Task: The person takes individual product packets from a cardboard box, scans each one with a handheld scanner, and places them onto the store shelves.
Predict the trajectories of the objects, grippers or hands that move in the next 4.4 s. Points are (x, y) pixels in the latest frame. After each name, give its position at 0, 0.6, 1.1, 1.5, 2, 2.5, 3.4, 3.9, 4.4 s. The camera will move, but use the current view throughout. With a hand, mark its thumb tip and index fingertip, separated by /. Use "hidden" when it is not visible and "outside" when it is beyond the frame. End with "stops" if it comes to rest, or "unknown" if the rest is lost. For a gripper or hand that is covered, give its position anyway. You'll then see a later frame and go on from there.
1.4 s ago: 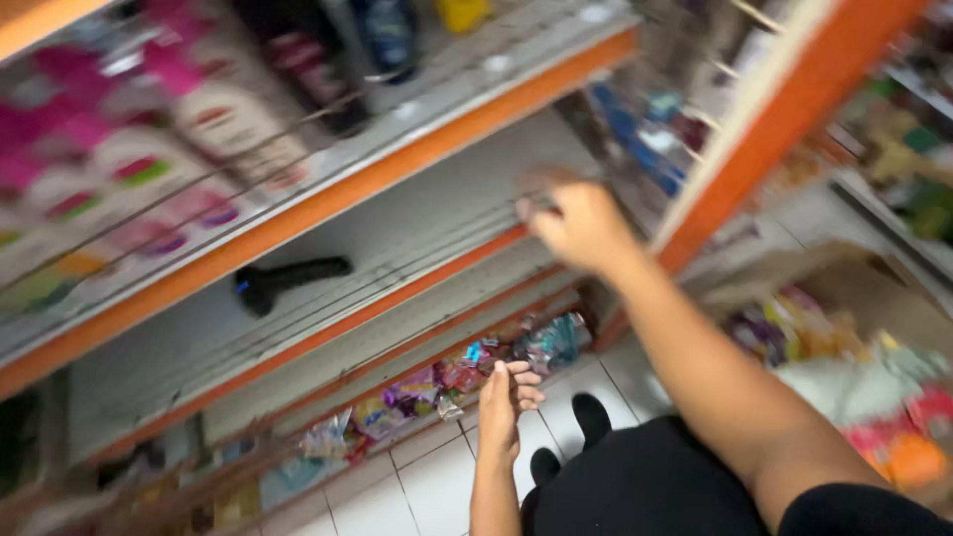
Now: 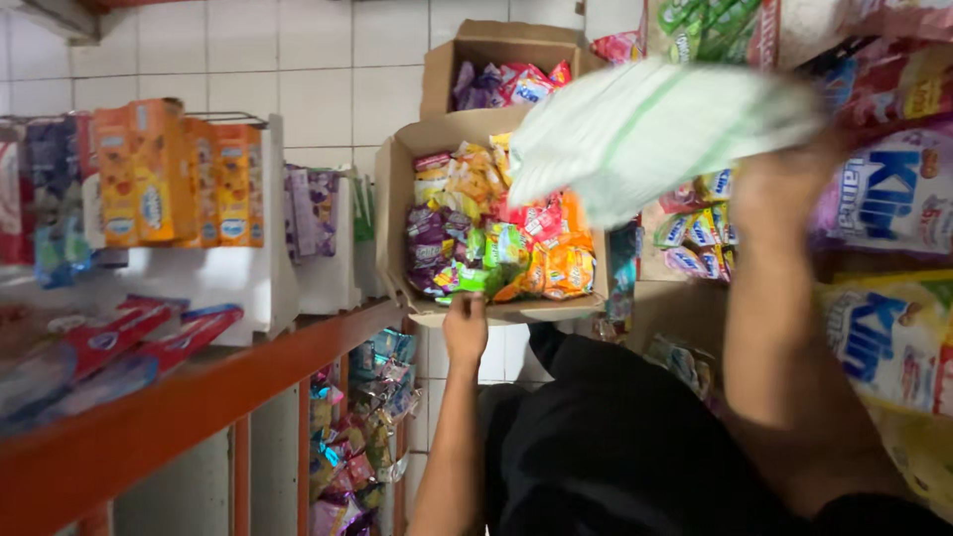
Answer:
white and green checked cloth: (655, 131) (684, 153) (597, 211) (500, 222) (392, 460) outside outside outside outside
orange and yellow soap packet: hidden hidden (476, 263) (425, 355) (400, 399) (368, 499) outside outside outside
left hand: (480, 295)/(479, 301) (521, 273)/(517, 281) (464, 262)/(465, 252) (424, 353)/(414, 326) (419, 397)/(421, 366) (331, 483)/(337, 443) outside outside outside
right hand: (755, 119)/(745, 94) (754, 167)/(765, 148) (622, 159)/(614, 143) (508, 149)/(534, 149) (441, 467)/(441, 455) outside outside outside outside

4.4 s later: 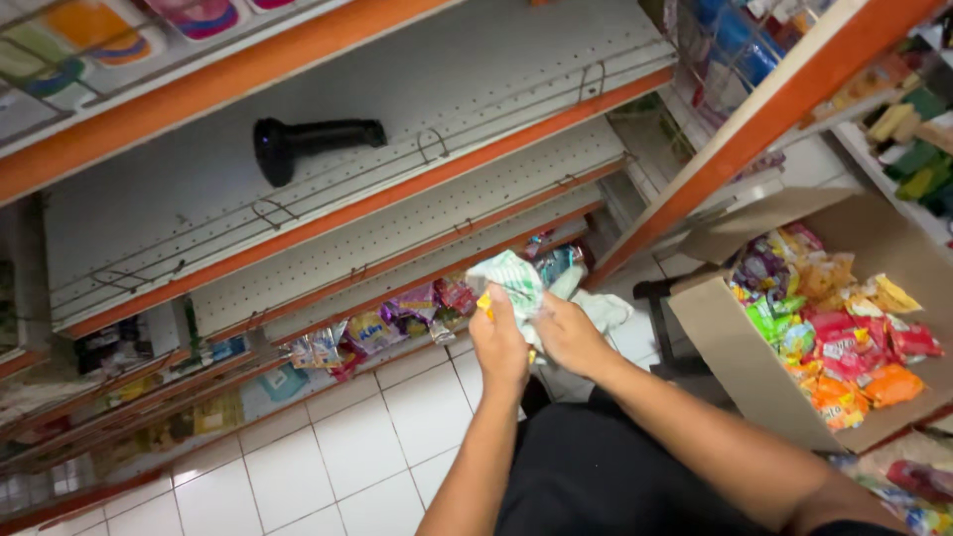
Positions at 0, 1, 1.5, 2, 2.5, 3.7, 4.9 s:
black handheld barcode scanner: (310, 141) (310, 141) (310, 141) (310, 141) (310, 141) (310, 141) (268, 144)
white and green checked cloth: (529, 295) (518, 308) (524, 299) (721, 300) (871, 354) (942, 308) hidden
orange and yellow soap packet: (491, 310) (497, 289) (574, 306) (658, 324) (817, 380) (747, 286) (283, 398)
left hand: (496, 291)/(517, 278) (489, 297)/(519, 275) (502, 300)/(525, 269) (684, 319)/(692, 297) (826, 387)/(829, 387) (749, 263)/(743, 258) (254, 435)/(269, 378)
right hand: (539, 313)/(525, 299) (510, 361)/(513, 299) (520, 365)/(530, 294) (761, 340)/(736, 328) (866, 337)/(850, 334) (891, 301)/(875, 270) (288, 159)/(282, 119)

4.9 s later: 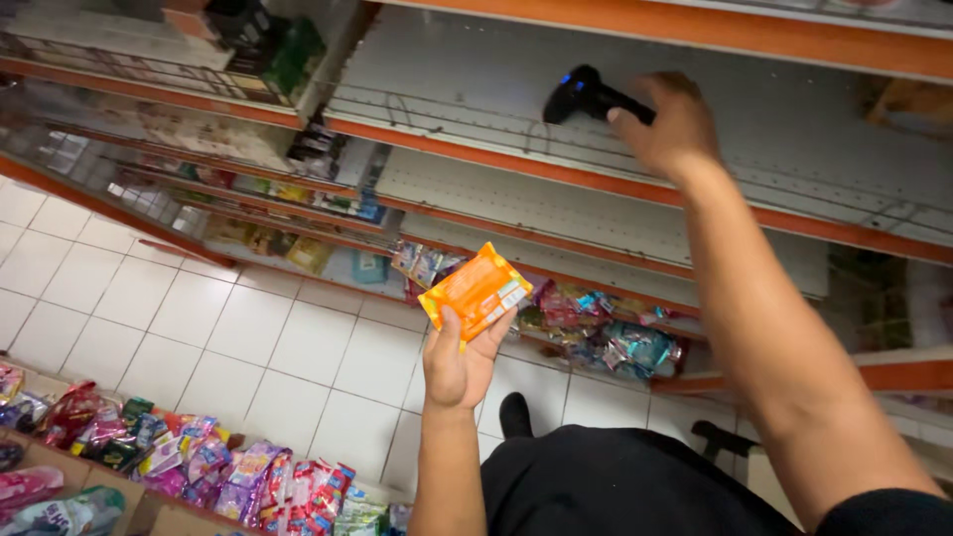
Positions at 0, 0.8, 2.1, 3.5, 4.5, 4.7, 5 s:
black handheld barcode scanner: (596, 98) (640, 183) (674, 69) (652, 127) stops
orange and yellow soap packet: (475, 295) (453, 239) (489, 283) (813, 321) (887, 154) (910, 151) (928, 153)
left hand: (442, 305)/(471, 272) (428, 252)/(448, 225) (472, 280)/(474, 258) (755, 291)/(764, 277) (797, 311)/(785, 296) (717, 311)/(715, 306) (695, 310)/(697, 309)
right hand: (613, 121)/(633, 88) (631, 228)/(644, 190) (674, 98)/(697, 58) (827, 348)/(825, 321) (926, 136)/outside outside outside

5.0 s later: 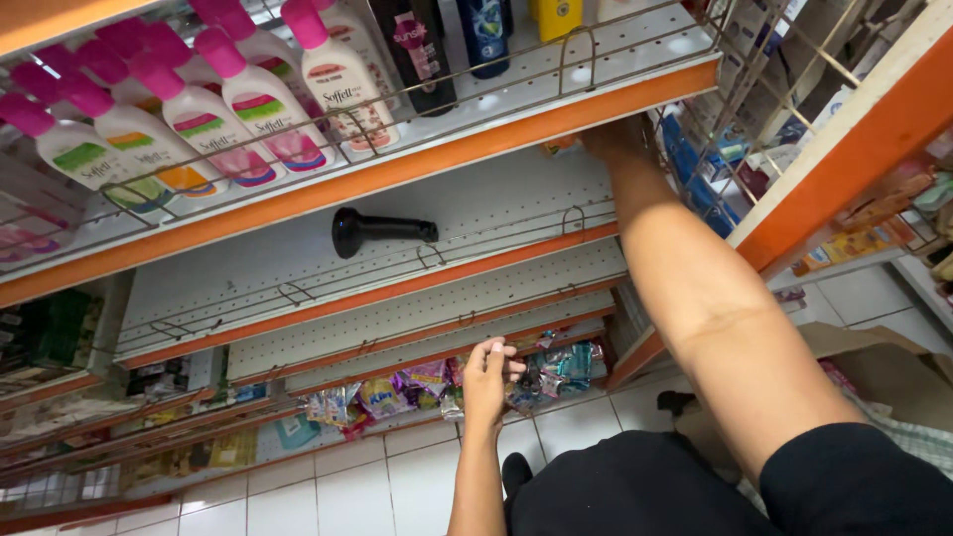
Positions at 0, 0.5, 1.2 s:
white and green checked cloth: (908, 444) (908, 444) (894, 535)
left hand: (496, 345)/(504, 340) (506, 364)/(515, 363) (705, 513)/(703, 517)
right hand: (565, 103)/(578, 75) (565, 315)/(567, 318) outside/(747, 535)

